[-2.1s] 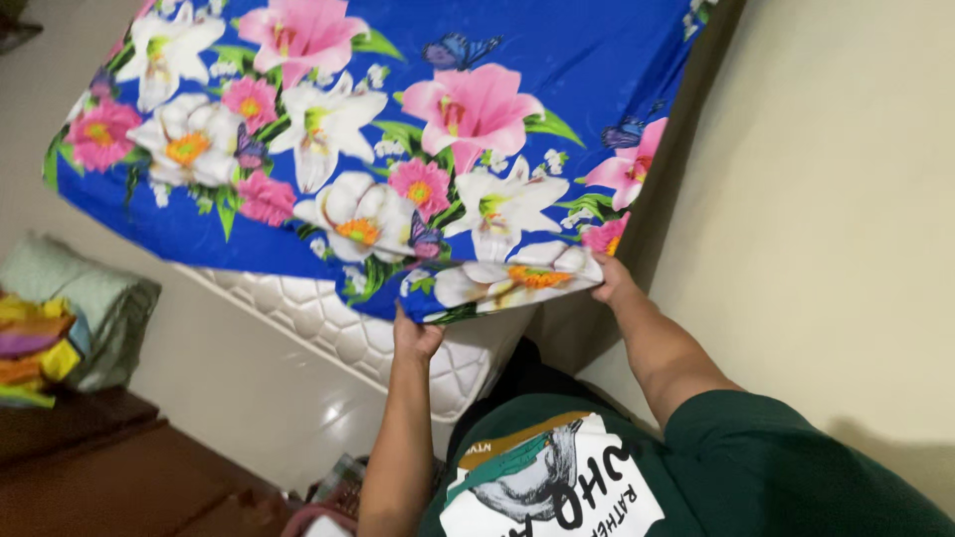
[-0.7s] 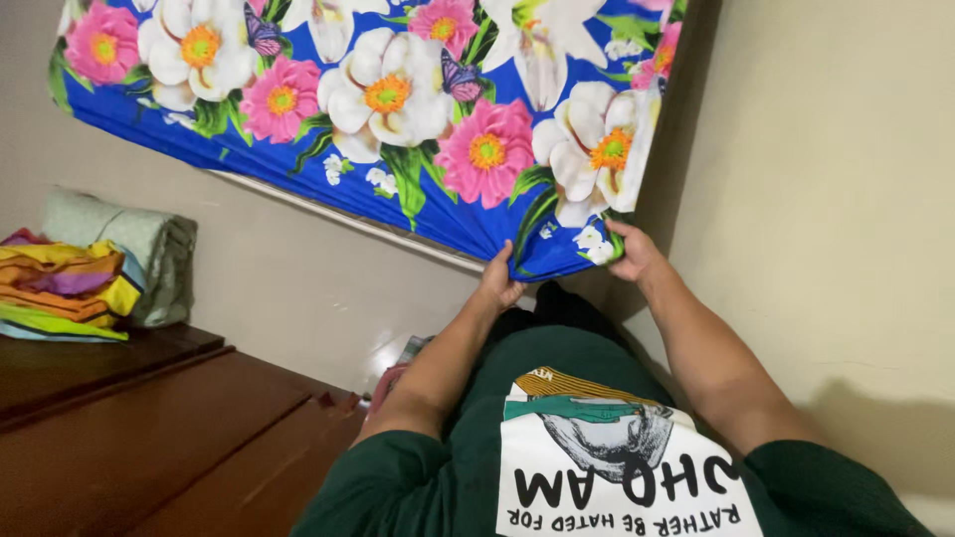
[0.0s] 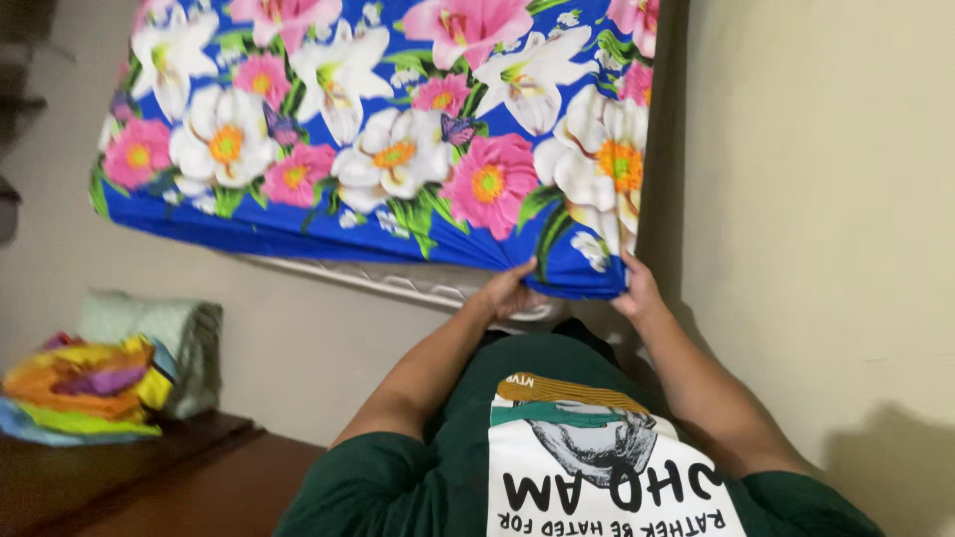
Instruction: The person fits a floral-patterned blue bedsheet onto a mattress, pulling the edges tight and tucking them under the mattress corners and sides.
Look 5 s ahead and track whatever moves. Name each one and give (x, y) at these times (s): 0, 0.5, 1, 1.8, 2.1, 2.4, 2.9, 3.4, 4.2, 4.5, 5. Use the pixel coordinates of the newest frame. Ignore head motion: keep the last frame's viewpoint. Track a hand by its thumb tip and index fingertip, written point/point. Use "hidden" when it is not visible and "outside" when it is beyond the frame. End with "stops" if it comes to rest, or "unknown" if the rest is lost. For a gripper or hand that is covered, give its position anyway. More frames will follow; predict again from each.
blue floral bedsheet: (388, 112) (384, 104) (399, 123) (427, 128) (432, 141) (434, 149) (430, 146) (434, 146) (417, 183) (415, 197) (419, 198)
left hand: (531, 252)/(550, 259) (480, 249)/(499, 257) (489, 282)/(499, 285) (498, 288)/(486, 296) (491, 299)/(485, 308) (491, 309)/(482, 316) (491, 309)/(486, 319) (483, 310)/(479, 313) stops
right hand: (624, 243)/(597, 239) (610, 271)/(592, 258) (596, 294)/(581, 285) (567, 308)/(560, 305) (561, 314)/(555, 310) (568, 312)/(562, 309) (563, 314)/(556, 310) (557, 317)/(548, 316) (563, 301)/(557, 304) (569, 290)/(566, 293) (571, 276)/(569, 279)

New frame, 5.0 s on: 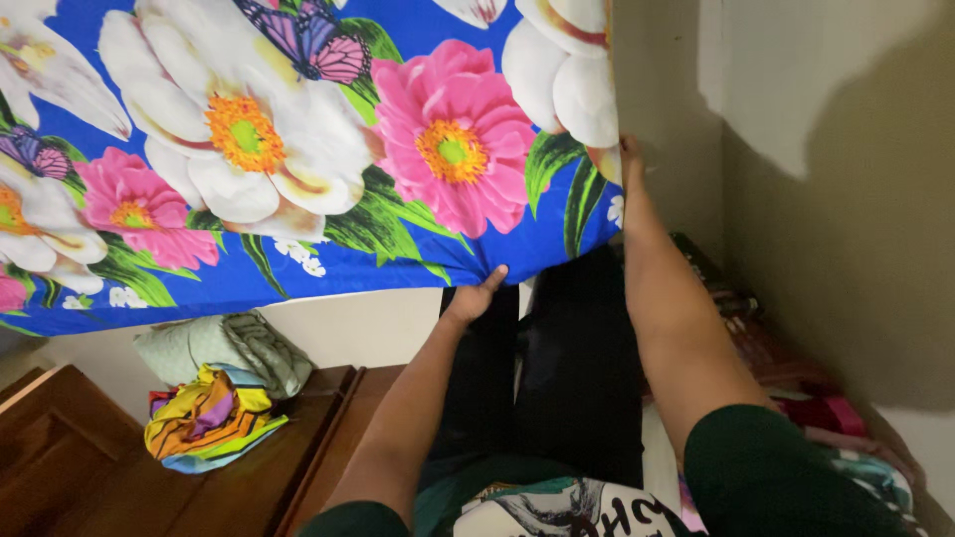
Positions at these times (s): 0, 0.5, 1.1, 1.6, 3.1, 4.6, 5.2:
blue floral bedsheet: (306, 149) (280, 127) (228, 47) (258, 4) outside outside outside
left hand: (505, 269)/(493, 255) (498, 286)/(495, 281) outside outside outside outside outside
right hand: (607, 127)/(605, 129) (608, 124)/(605, 122) (621, 61)/(618, 60) (604, 5)/(601, 2) (576, 14)/(576, 39) outside outside

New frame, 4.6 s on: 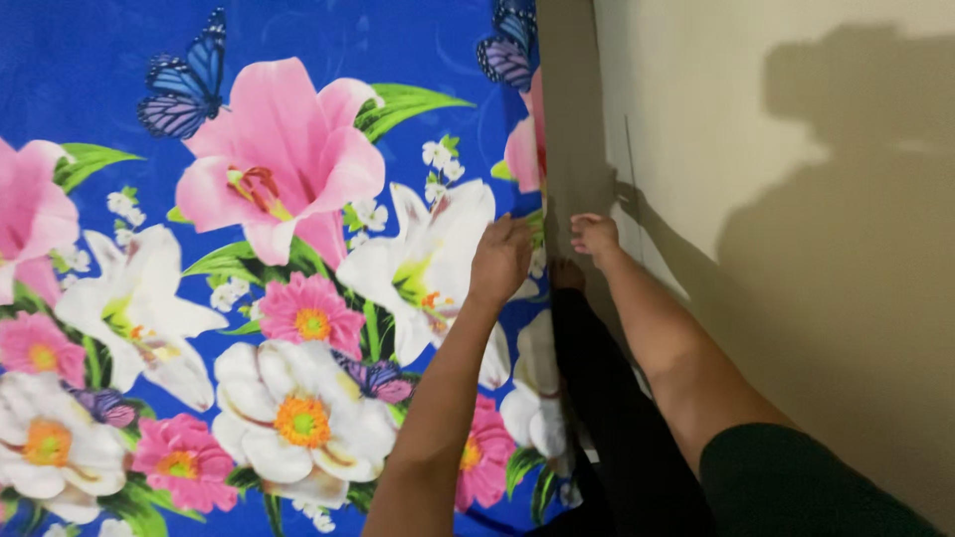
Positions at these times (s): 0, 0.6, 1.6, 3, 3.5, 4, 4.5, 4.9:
blue floral bedsheet: (269, 246) (301, 168) (313, 153) (221, 92) outside outside outside outside
left hand: (526, 244)/(531, 228) (554, 152)/(555, 148) (542, 137)/(550, 118) (551, 114)/(560, 88) (529, 9)/(534, 0) outside outside outside
right hand: (575, 219)/(571, 220) (554, 147)/(546, 145) (534, 181)/(528, 179) (589, 130)/(585, 127) (541, 1)/(534, 2) outside outside outside/(497, 2)

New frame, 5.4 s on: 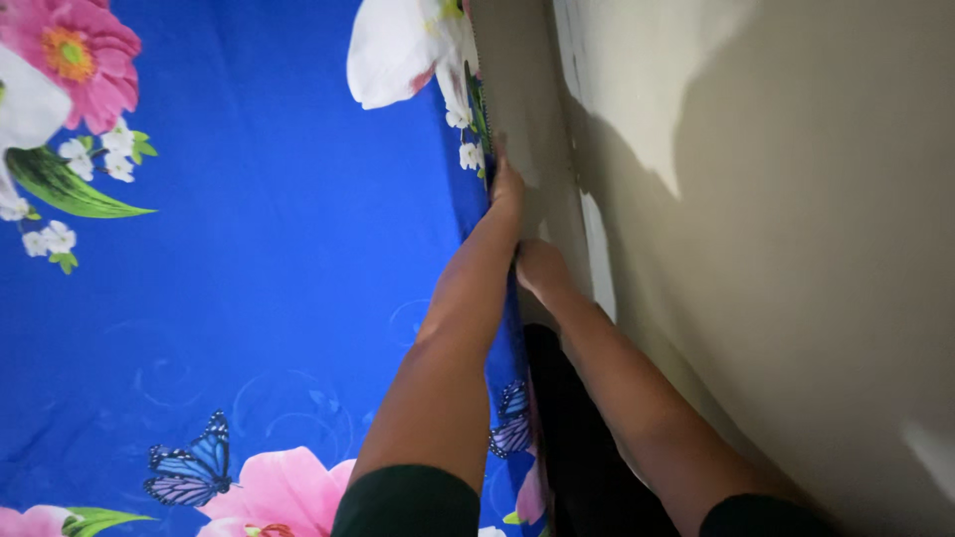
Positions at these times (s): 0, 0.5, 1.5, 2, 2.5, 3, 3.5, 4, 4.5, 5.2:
blue floral bedsheet: (239, 261) (153, 329) (128, 158) (152, 141) (158, 130) (170, 131) (164, 124) (133, 200) (126, 330) outside
left hand: (514, 197)/(513, 169) (530, 288)/(541, 248) (482, 80)/(479, 45) (453, 23)/outside (472, 34)/(475, 12) (483, 32)/(486, 14) (490, 50)/(492, 28) (365, 160)/(319, 120) (388, 301)/(339, 271) outside/(423, 516)
right hand: (516, 264)/(521, 266) (551, 296)/(545, 293) (492, 65)/(485, 62) (481, 130)/(477, 131) (475, 113)/(462, 120) (490, 130)/(482, 133) (499, 137)/(486, 145) (488, 101)/(480, 100) (494, 204)/(495, 197) (494, 436)/(485, 412)

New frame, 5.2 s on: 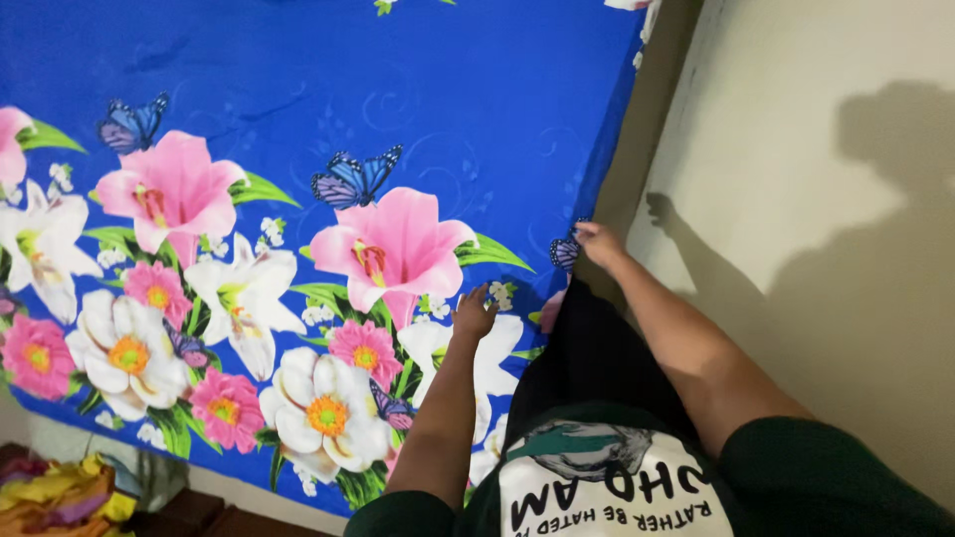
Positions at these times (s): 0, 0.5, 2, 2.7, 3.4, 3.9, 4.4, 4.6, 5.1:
blue floral bedsheet: (306, 216) (327, 241) (370, 206) (373, 225) (359, 269) (343, 306) (356, 297) (355, 306) (346, 330)
left hand: (497, 306)/(484, 282) (482, 312)/(469, 296) (570, 209)/(566, 174) (585, 214)/(572, 164) (555, 310)/(540, 264) (538, 363)/(518, 311) (540, 352)/(517, 309) (539, 354)/(517, 311) (530, 390)/(517, 347)
right hand: (571, 231)/(569, 219) (570, 219)/(573, 208) (619, 151)/(602, 154) (610, 186)/(597, 188) (573, 264)/(570, 265) (555, 301)/(560, 298) (566, 296)/(555, 299) (562, 300)/(551, 300) (550, 342)/(539, 336)

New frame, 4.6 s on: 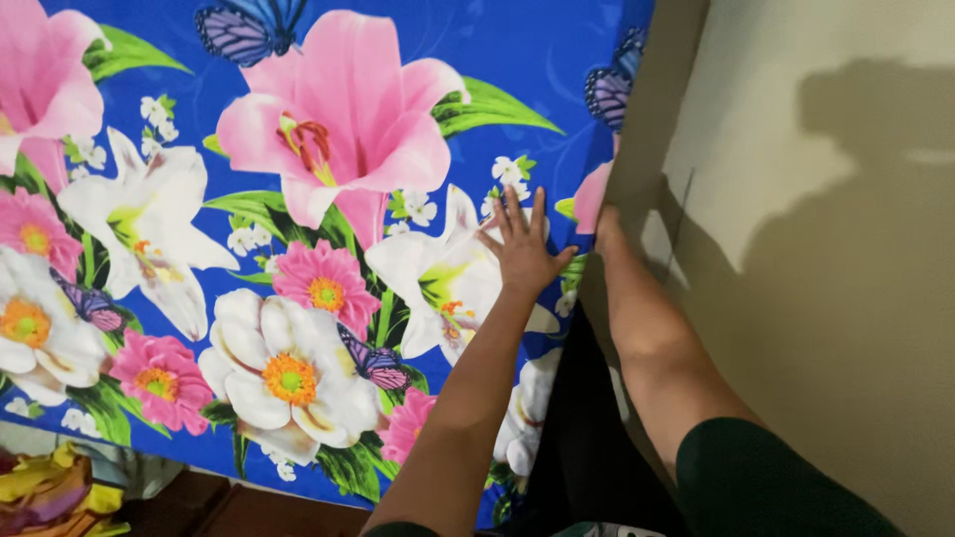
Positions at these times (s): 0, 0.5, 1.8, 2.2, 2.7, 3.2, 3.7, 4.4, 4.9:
blue floral bedsheet: (306, 224) (302, 260) (299, 329) (269, 331) (265, 317) (275, 324) (312, 312) (323, 322) (321, 321)
left hand: (573, 255)/(535, 192) (564, 310)/(539, 247) (520, 464)/(513, 410) (478, 515)/(483, 456) (458, 506)/(484, 457) (425, 513)/(456, 486) (445, 504)/(445, 502) (448, 506)/(448, 505) (443, 514)/(441, 515)
right hand: (597, 186)/(580, 193) (583, 249)/(566, 245) (537, 399)/(528, 394) (523, 436)/(532, 427) (506, 450)/(547, 438) (521, 512)/(532, 492) (517, 472)/(510, 456) (528, 459)/(521, 445) (511, 460)/(505, 444)

